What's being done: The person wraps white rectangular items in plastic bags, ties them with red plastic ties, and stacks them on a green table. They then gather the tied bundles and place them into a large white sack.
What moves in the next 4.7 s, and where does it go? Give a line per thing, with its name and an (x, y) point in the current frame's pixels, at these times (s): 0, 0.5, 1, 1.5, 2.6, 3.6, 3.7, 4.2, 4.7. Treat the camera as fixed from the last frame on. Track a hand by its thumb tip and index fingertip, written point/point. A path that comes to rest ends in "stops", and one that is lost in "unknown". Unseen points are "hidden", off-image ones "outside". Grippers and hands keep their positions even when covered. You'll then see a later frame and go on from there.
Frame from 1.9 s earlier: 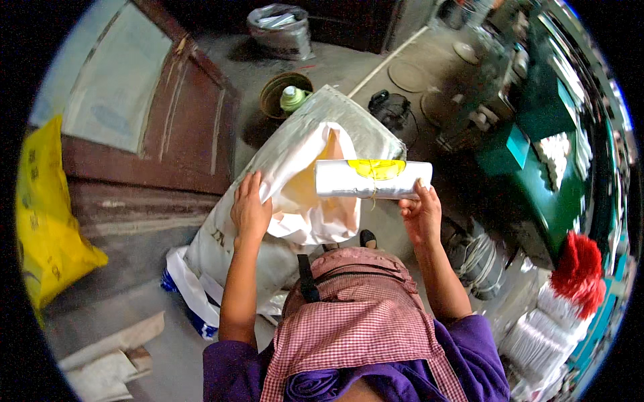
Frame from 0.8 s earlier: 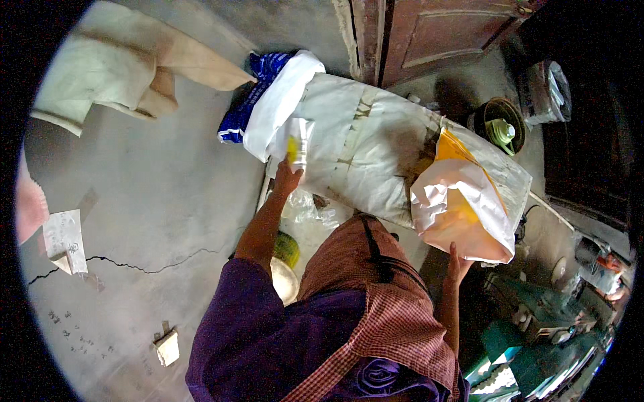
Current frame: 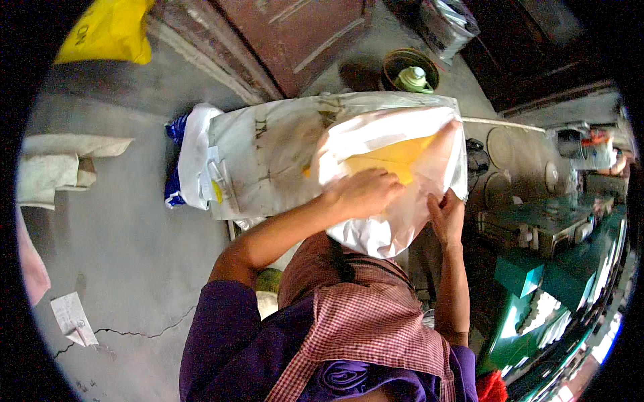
white and yellow sack: (390, 176) (410, 161) (389, 160) (386, 157) (396, 148) (426, 171) stops
bunch of red-tied white bundles: (538, 312) (538, 312) (538, 312) (538, 312) (538, 312) (538, 312) (538, 312) (538, 312) (540, 292)
left hand: (385, 198)/(395, 191) (400, 166)/(398, 162) (395, 121)/(389, 113) (375, 161)/(387, 149) (401, 107)/(405, 119) (502, 264)/(511, 254) (514, 282)/(523, 274) (536, 303)/(547, 294) (538, 274)/(551, 254)
right hand: (433, 196)/(440, 201) (408, 185)/(405, 177) (385, 199)/(384, 197) (374, 167)/(373, 172) (353, 176)/(367, 169) (475, 315)/(484, 318) (479, 323)/(485, 329) (516, 328)/(515, 334) (532, 302)/(535, 310)

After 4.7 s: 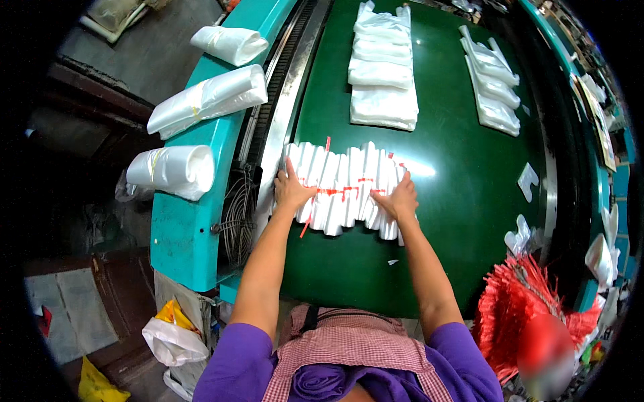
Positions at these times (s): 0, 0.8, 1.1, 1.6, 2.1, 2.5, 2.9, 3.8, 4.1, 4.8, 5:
bunch of red-tied white bundles: (344, 189) (365, 267) (357, 267) (361, 260) (363, 268) (356, 268) (363, 263) (355, 271) (353, 268) (353, 259) (352, 263)
single red-tied white bundle: hidden hidden hidden hidden (433, 265) (448, 267) (295, 277) (301, 269) hidden hidden hidden
left hand: (313, 189)/(285, 159) (325, 277)/(288, 248) (342, 278)/(308, 252) (351, 270)/(315, 244) (318, 270)/(301, 253) (312, 266)/(307, 253) (294, 276)/(283, 254) (324, 274)/(289, 243) (334, 275)/(302, 241) (335, 264)/(308, 236) (335, 266)/(304, 238)
right hand: (374, 195)/(409, 173) (406, 275)/(428, 240) (387, 281)/(410, 249) (390, 267)/(410, 232) (416, 264)/(434, 235) (446, 259)/(446, 252) (300, 272)/(300, 253) (400, 275)/(424, 239) (382, 285)/(408, 247) (375, 268)/(401, 238) (377, 267)/(401, 235)

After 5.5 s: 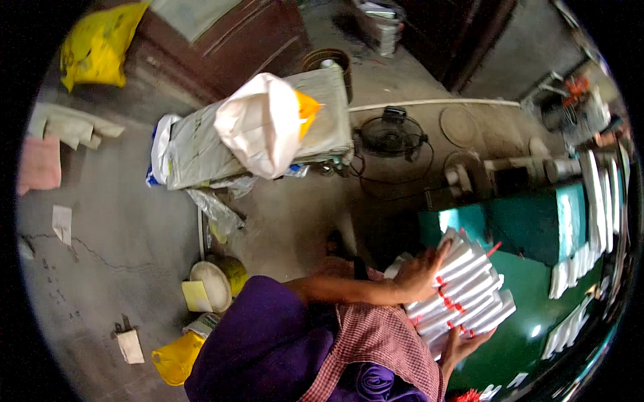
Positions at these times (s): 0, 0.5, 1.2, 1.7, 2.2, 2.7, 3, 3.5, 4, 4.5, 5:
white and yellow sack: (264, 125) (264, 125) (264, 125) (264, 125) (264, 125) (399, 239) (416, 243) (403, 238) (419, 256) (413, 258) (401, 259)
bunch of red-tied white bundles: (458, 291) (487, 311) (452, 282) (450, 263) (437, 247) (419, 253) (418, 250) (425, 249) (392, 258) (414, 261) (404, 278)
left hand: (444, 287)/(447, 240) (426, 291)/(384, 252) (401, 257)/(365, 220) (421, 285)/(430, 262) (474, 275)/(479, 260) (452, 273)/(448, 267) (453, 256)/(447, 250) (450, 262)/(444, 256) (448, 272)/(450, 266) (445, 285)/(453, 270) (381, 186)/(376, 181)
right hand: (460, 321)/(500, 319) (486, 309)/(538, 267) (457, 273)/(510, 244) (448, 249)/(484, 232) (492, 267)/(498, 259) (457, 207)/(466, 198) (492, 222)/(493, 215) (455, 251)/(464, 254) (464, 310)/(470, 311) (373, 263)/(364, 244) (377, 248)/(374, 235)

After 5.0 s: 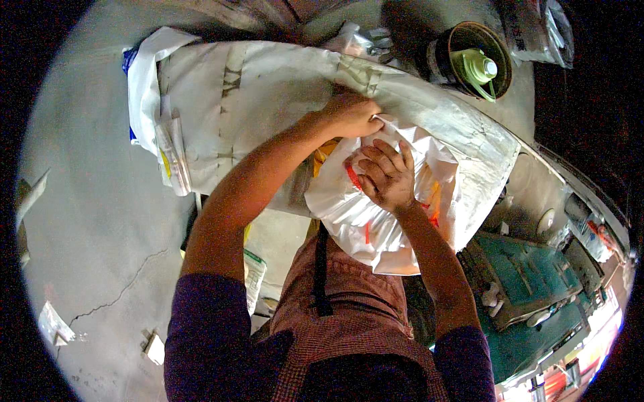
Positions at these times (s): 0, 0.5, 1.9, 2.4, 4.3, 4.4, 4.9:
white and yellow sack: (382, 193) (394, 210) (400, 209) (404, 226) (428, 234) (424, 227) (413, 228)
bunch of red-tied white bundles: (380, 206) (378, 228) (409, 216) (418, 224) (402, 221) (423, 218) (402, 201)
left hand: (375, 124)/(371, 119) (362, 198)/(362, 187) (363, 258)/(376, 237) (380, 251)/(409, 255) (388, 190)/(403, 181) (358, 193)/(379, 183) (354, 184)/(349, 145)
right hand: (361, 178)/(360, 165) (370, 180)/(377, 156) (329, 211)/(318, 199) (431, 265)/(437, 258) (428, 312)/(464, 305) (395, 268)/(411, 243) (355, 175)/(361, 150)

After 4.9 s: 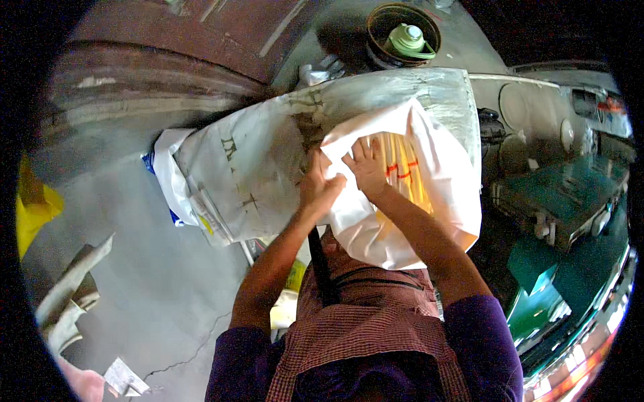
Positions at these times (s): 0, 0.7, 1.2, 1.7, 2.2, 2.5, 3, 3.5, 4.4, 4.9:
white and yellow sack: (401, 186) (400, 188) (394, 193) (406, 191) (427, 170) (442, 175) (431, 167) (448, 172) (467, 165) (395, 185)
bunch of red-tied white bundles: (392, 173) (373, 187) (365, 201) (393, 186) (420, 170) (437, 175) (444, 170) (391, 162) (373, 160) (379, 189)
left hand: (340, 176)/(325, 151) (348, 194)/(333, 140) (356, 172)/(362, 157) (385, 156)/(402, 128) (361, 156)/(357, 106) (357, 146)/(366, 100) (420, 182)/(443, 177) (406, 132)/(412, 127) (409, 173)/(416, 163) (344, 223)/(352, 215)
right hand: (347, 172)/(342, 151) (362, 174)/(363, 147) (356, 173)/(357, 157) (445, 188)/(438, 170) (480, 182)/(488, 164) (505, 194)/(512, 182) (488, 194)/(495, 178) (470, 212)/(485, 186) (470, 211)/(493, 182) (470, 215)/(488, 196)

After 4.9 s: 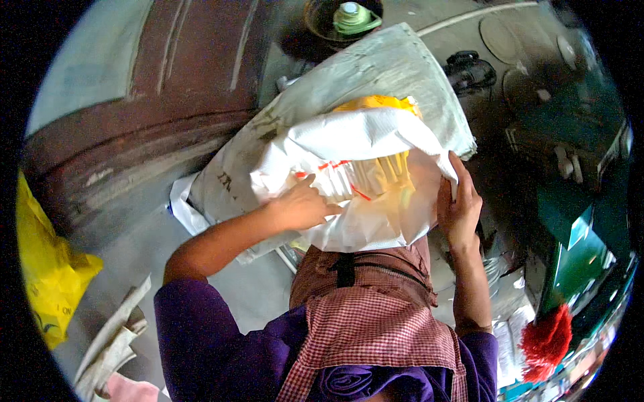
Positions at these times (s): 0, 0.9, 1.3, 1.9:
white and yellow sack: (354, 173) (366, 173) (341, 184) (343, 165)
bunch of red-tied white bundles: (352, 179) (391, 156) (380, 171) (358, 168)
left hand: (324, 221)/(334, 211) (339, 239)/(310, 211) (309, 209)/(272, 178) (275, 199)/(259, 173)
right hand: (447, 181)/(458, 153) (334, 180)/(331, 171) (353, 168)/(356, 153) (321, 189)/(321, 171)

